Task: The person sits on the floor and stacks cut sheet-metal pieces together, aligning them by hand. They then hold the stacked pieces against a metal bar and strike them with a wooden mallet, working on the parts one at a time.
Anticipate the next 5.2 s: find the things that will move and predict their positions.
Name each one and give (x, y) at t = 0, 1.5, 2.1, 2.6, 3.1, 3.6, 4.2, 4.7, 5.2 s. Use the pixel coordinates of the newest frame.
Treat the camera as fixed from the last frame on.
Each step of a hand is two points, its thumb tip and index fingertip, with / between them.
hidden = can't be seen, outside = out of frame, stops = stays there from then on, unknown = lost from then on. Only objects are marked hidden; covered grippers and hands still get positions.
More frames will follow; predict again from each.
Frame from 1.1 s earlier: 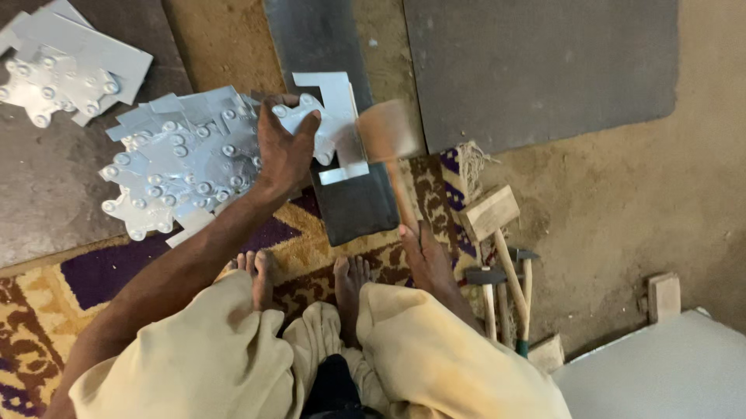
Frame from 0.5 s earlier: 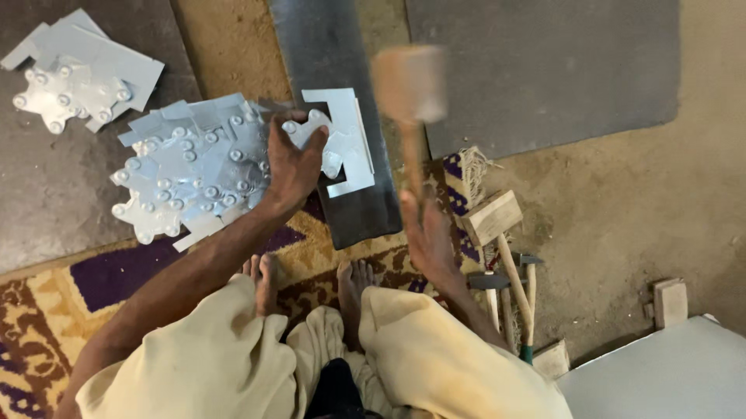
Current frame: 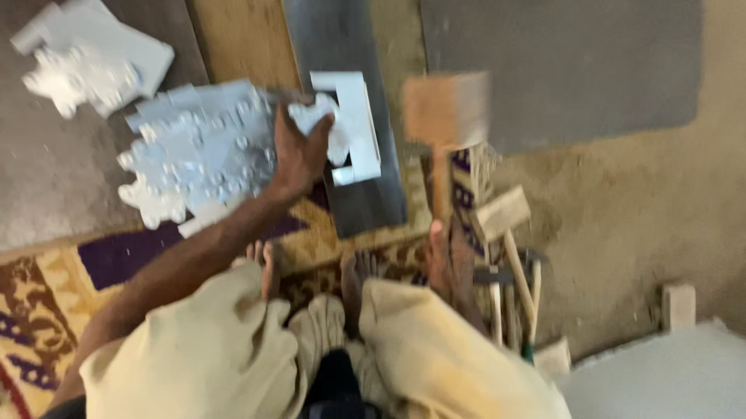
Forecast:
wooden mallet with orange-brown head: (444, 130) (399, 100) (463, 98) (423, 157) (421, 151) (403, 148) (410, 178) (417, 175) (401, 185)
cut sheet-metal piece with star-shaped end: (346, 128) (354, 124) (350, 126) (338, 128) (83, 53) (73, 78) stops
cut sheet-metal piece with star-shaped end: hidden hidden hidden hidden (274, 129) (274, 129) (274, 129) (273, 130) (245, 108)
left hand: (328, 114)/(309, 101) (338, 120)/(314, 105) (340, 123)/(320, 111) (327, 122)/(307, 108) (102, 52)/(19, 17) (277, 134)/(268, 65) (296, 137)/(268, 82) (275, 152)/(254, 100) (218, 117)/(190, 76)
right hand: (433, 224)/(426, 224) (419, 197)/(411, 215) (430, 193)/(426, 193) (426, 233)/(433, 251) (453, 222)/(466, 242) (423, 216)/(434, 232) (408, 249)/(404, 251) (406, 244)/(400, 256) (396, 253)/(395, 249)

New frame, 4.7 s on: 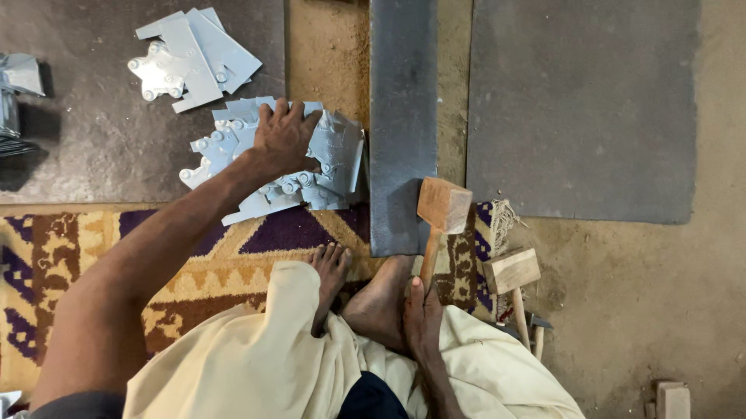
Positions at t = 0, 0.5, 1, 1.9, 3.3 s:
wooden mallet with orange-brown head: (439, 220) (426, 225) (439, 214) (438, 166) (447, 204)
cut sheet-metal piece with star-shaped end: (324, 151) (317, 123) (374, 161) (383, 171) (388, 171)
left hand: (316, 172)/(311, 124) (286, 128)/(273, 90) (362, 156)/(333, 142) (375, 169)/(355, 148) (376, 172)/(357, 144)
right hand: (418, 282)/(409, 294) (411, 287)/(408, 284) (428, 283)/(419, 300) (434, 255)/(424, 270) (437, 287)/(433, 291)

